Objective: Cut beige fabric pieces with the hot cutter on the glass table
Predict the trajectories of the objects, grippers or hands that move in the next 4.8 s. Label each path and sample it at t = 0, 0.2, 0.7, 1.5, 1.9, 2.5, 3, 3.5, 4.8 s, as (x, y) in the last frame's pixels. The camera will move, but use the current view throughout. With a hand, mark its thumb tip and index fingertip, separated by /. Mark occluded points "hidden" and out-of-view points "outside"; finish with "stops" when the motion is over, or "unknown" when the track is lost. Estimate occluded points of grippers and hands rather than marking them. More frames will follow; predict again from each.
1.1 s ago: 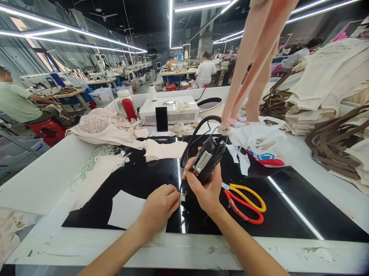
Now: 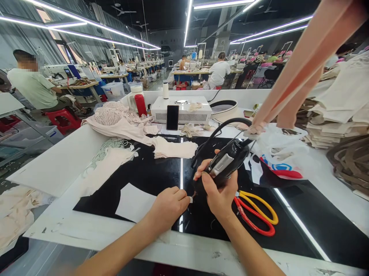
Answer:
black handheld hot cutter: (224, 163) (227, 165) (226, 168) (231, 176) (230, 174) (217, 166) (225, 169) (223, 170) (233, 188)
left hand: (186, 198)/(185, 205) (186, 199)/(187, 203) (184, 201)/(185, 205) (176, 205)/(182, 209) (175, 207)/(184, 207) (177, 206)/(185, 205) (175, 205)/(184, 206) (176, 207)/(182, 211) (161, 217)/(175, 213)
right hand: (200, 171)/(211, 165) (203, 172)/(215, 164) (202, 175)/(214, 169) (204, 180)/(221, 162) (204, 178)/(220, 159) (194, 171)/(209, 155) (201, 172)/(217, 155) (198, 177)/(213, 158) (201, 189)/(223, 171)

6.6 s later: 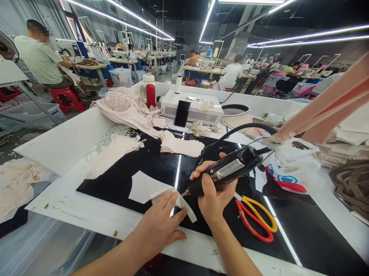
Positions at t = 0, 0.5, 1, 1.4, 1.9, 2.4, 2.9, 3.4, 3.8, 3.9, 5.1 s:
black handheld hot cutter: (226, 169) (222, 169) (223, 169) (218, 166) (251, 181) (254, 193) (246, 189) (249, 190) (249, 201) (249, 202) (221, 178)
beige fabric piece: (156, 192) (155, 191) (157, 192) (156, 191) (166, 195) (169, 198) (167, 194) (166, 192) (165, 198) (165, 197) (169, 201)
left hand: (182, 241)/(186, 209) (183, 238)/(184, 211) (181, 237)/(183, 210) (180, 229)/(183, 208) (154, 208)/(168, 203) (161, 212)/(166, 217) (182, 215)/(187, 216) (179, 212)/(185, 207) (178, 222)/(184, 215) (178, 223)/(183, 216) (177, 233)/(181, 217)
right hand: (201, 171)/(218, 159) (196, 172)/(213, 162) (197, 171)/(216, 158) (194, 170)/(208, 163) (219, 183)/(237, 165) (220, 192)/(241, 171) (213, 190)/(234, 170) (213, 192)/(233, 172) (212, 202)/(231, 178) (212, 205)/(231, 180) (195, 180)/(215, 161)

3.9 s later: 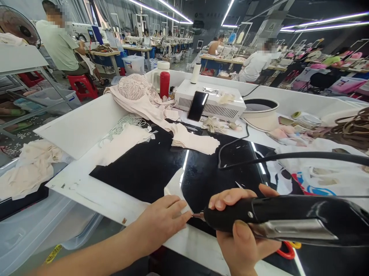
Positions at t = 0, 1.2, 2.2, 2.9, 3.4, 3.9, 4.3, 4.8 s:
black handheld hot cutter: (288, 219) (250, 184) (255, 188) (253, 191) (237, 175) (228, 170) (228, 165) (223, 162)
beige fabric piece: (174, 192) (177, 196) (172, 211) stops
left hand: (186, 220)/(191, 213) (184, 228)/(189, 214) (165, 195)/(181, 198) (161, 197)/(179, 202) (165, 199)/(179, 202) (163, 197)/(179, 201) (158, 197)/(180, 200) (157, 197)/(180, 200)
right hand: (235, 213)/(262, 187) (215, 181)/(241, 162) (210, 187)/(236, 168) (207, 187)/(236, 170) (202, 178)/(227, 161) (198, 172)/(220, 156) (198, 166)/(219, 152) (191, 166)/(208, 158)

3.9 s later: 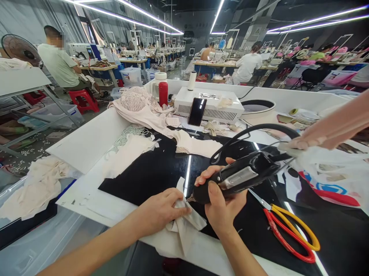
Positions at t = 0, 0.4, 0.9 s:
black handheld hot cutter: (238, 175) (237, 170) (231, 168)
right hand: (208, 179)/(228, 162) (207, 173)/(227, 158) (201, 173)/(217, 164)

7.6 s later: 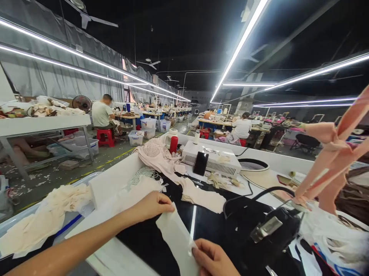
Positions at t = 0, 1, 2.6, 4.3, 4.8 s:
black handheld hot cutter: (271, 232) (271, 232) (271, 232) (271, 232) (256, 222)
beige fabric piece: (177, 242) (141, 196) (139, 193) stops
left hand: (175, 209)/(174, 213) (152, 181)/(150, 180) (169, 272)/(158, 271) (200, 275)/outside (212, 275)/outside
right hand: (191, 234)/(191, 246) (204, 221)/(197, 212) unknown

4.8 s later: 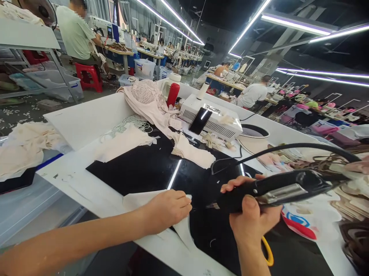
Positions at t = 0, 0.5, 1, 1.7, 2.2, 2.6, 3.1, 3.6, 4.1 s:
black handheld hot cutter: (274, 192) (248, 174) (247, 174) (249, 174) (255, 175) (251, 176) (250, 175) (250, 176) (247, 175)
beige fabric piece: (168, 213) (166, 212) (165, 212) (162, 209) stops
left hand: (186, 210)/(189, 214) (186, 212)/(187, 210) (186, 211)/(189, 207) stops
right hand: (241, 189)/(256, 176) (230, 177)/(234, 166) (232, 181)/(234, 168) (226, 181)/(231, 168) (231, 180)/(236, 168) (226, 181)/(231, 170) (226, 180)/(233, 168) stops

